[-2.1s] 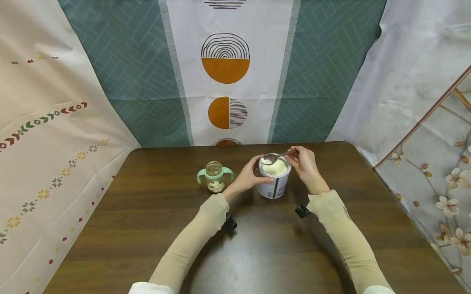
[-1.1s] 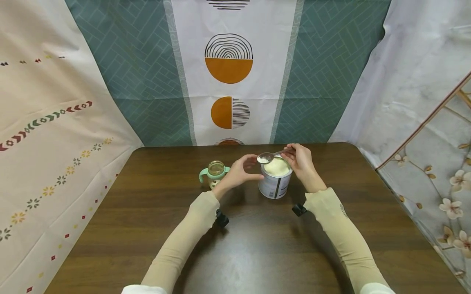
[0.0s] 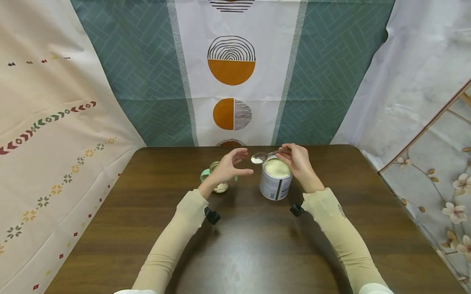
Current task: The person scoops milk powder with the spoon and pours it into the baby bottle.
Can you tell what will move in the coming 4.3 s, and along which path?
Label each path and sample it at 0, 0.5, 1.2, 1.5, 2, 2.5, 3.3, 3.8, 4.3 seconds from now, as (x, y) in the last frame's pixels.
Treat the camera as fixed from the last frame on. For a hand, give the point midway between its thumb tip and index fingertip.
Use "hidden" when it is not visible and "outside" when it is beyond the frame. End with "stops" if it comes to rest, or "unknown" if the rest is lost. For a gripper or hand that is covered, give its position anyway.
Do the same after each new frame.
metal spoon: (269, 154) (263, 154) (256, 156) (252, 155) (246, 158) (236, 157) (228, 159) (221, 164) (219, 168)
left hand: (247, 160) (237, 158) (226, 158) (222, 158) (218, 163) (217, 165) (220, 169) stops
right hand: (283, 145) (276, 145) (269, 147) (266, 147) (260, 149) (250, 148) (241, 149) (225, 162) (223, 166)

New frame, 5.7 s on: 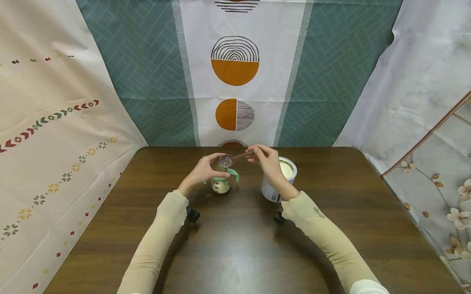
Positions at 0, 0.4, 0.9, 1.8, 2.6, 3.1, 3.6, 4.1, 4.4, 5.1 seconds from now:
metal spoon: (235, 158) (242, 156) (252, 153) (273, 155) (290, 155) (289, 158) (281, 165) (289, 164) stops
left hand: (226, 166) (227, 164) (230, 161) (239, 161) (252, 167) (262, 171) (267, 171) (271, 171) stops
right hand: (248, 148) (256, 146) (267, 142) (285, 142) (306, 141) (296, 145) (282, 163) (299, 151) (302, 153) (305, 155)

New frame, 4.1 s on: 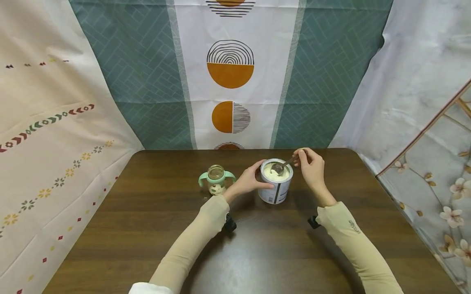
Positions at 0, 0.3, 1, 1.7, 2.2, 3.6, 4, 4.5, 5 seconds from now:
metal spoon: (285, 164) (287, 164) (287, 163) (288, 165) (283, 160) (277, 157) (274, 156) (271, 157) (266, 159)
left hand: (268, 172) (269, 172) (268, 173) (269, 173) (266, 171) (252, 165) (248, 164) (242, 164) (236, 164)
right hand: (294, 152) (298, 153) (300, 155) (301, 159) (297, 154) (293, 150) (291, 149) (287, 149) (282, 151)

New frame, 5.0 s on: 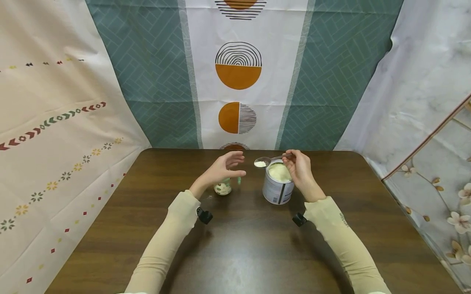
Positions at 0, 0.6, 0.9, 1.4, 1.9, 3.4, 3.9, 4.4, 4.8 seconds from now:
metal spoon: (272, 159) (263, 160) (260, 160) (252, 160) (242, 161) (234, 163) (239, 158) (240, 157) (244, 155)
left hand: (242, 163) (235, 160) (231, 160) (224, 161) (224, 165) (228, 168) (229, 165) (229, 162) (232, 160)
right hand: (287, 151) (278, 151) (274, 151) (267, 151) (257, 153) (243, 159) (252, 152) (256, 151) (260, 148)

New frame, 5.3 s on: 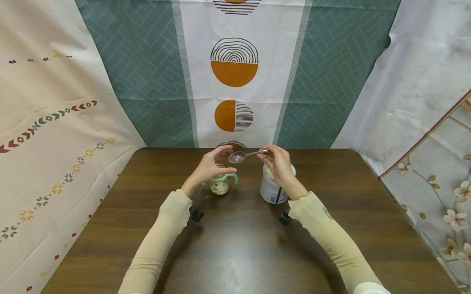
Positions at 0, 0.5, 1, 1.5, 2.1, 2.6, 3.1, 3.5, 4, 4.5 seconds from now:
metal spoon: (247, 154) (256, 156) (269, 157) (277, 159) (286, 158) (287, 163) (287, 167) stops
left hand: (232, 159) (237, 161) (244, 161) (247, 164) (257, 168) (262, 169) (267, 172) stops
right hand: (264, 147) (272, 146) (283, 146) (290, 147) (299, 146) (298, 150) (297, 153) (297, 154) (297, 155) (304, 156)

